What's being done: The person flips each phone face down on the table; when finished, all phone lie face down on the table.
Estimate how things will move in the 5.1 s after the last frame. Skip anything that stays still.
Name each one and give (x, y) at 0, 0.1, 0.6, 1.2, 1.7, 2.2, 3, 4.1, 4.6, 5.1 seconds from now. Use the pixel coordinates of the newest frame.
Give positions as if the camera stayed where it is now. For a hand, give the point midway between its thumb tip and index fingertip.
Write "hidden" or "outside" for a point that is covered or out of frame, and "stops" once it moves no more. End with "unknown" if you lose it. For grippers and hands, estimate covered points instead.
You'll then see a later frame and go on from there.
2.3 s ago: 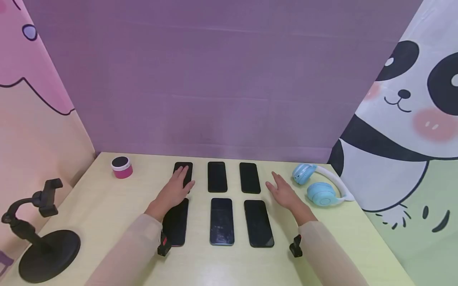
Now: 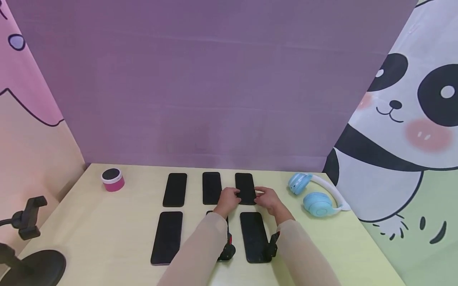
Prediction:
left hand: (249, 191) (250, 191) (253, 193) (258, 184) (258, 182) (250, 188) (249, 195) (216, 191) (216, 192) (224, 191)
right hand: (262, 192) (263, 192) (265, 187) (261, 183) (259, 185) (258, 192) (261, 195) (229, 191) (229, 192) (232, 185)

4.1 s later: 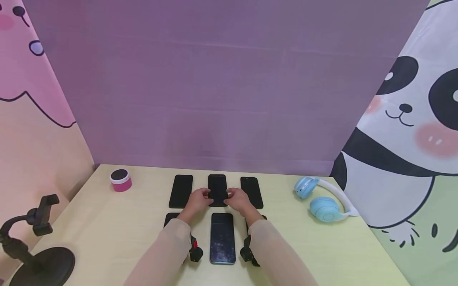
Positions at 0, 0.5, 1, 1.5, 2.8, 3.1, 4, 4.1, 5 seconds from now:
left hand: (221, 193) (221, 194) (229, 193) (233, 185) (226, 191) (225, 193) (198, 189) (191, 189) (183, 195)
right hand: (234, 194) (234, 194) (237, 187) (236, 185) (233, 196) (234, 197) (215, 192) (210, 192) (199, 194)

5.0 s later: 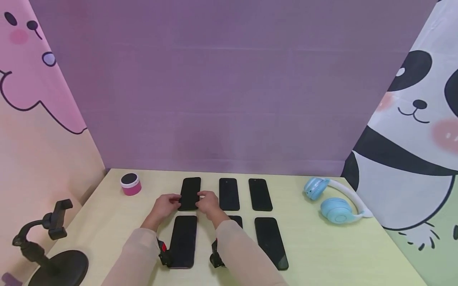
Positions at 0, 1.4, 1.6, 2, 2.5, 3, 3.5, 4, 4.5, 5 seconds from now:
left hand: (191, 198) (201, 187) (199, 185) (195, 189) (192, 194) (191, 198) (186, 213) (188, 229) (187, 228) (191, 224)
right hand: (207, 197) (203, 186) (201, 189) (203, 195) (205, 198) (203, 198) (211, 212) (206, 227) (205, 225) (198, 214)

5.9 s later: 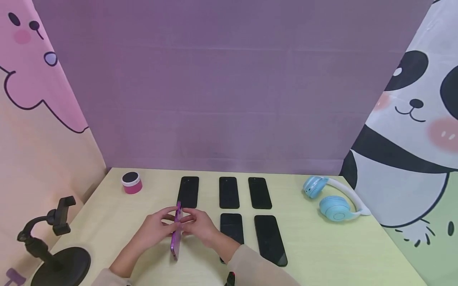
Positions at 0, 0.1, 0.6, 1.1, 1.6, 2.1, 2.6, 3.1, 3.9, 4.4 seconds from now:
left hand: (191, 213) (189, 214) (183, 220) (182, 226) (187, 223) (220, 216) (231, 222) (233, 224) (238, 220) (239, 211)
right hand: (191, 215) (192, 217) (197, 221) (198, 222) (202, 221) (233, 213) (247, 220) (247, 221) (244, 209) (241, 208)

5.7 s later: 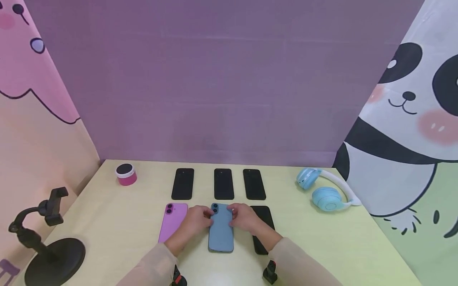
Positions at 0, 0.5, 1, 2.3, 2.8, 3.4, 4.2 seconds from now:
left hand: (223, 215) (223, 216) (250, 209) (260, 211) (263, 212) (271, 204) (270, 202)
right hand: (237, 213) (238, 213) (265, 206) (276, 211) (279, 207) (276, 199) (273, 202)

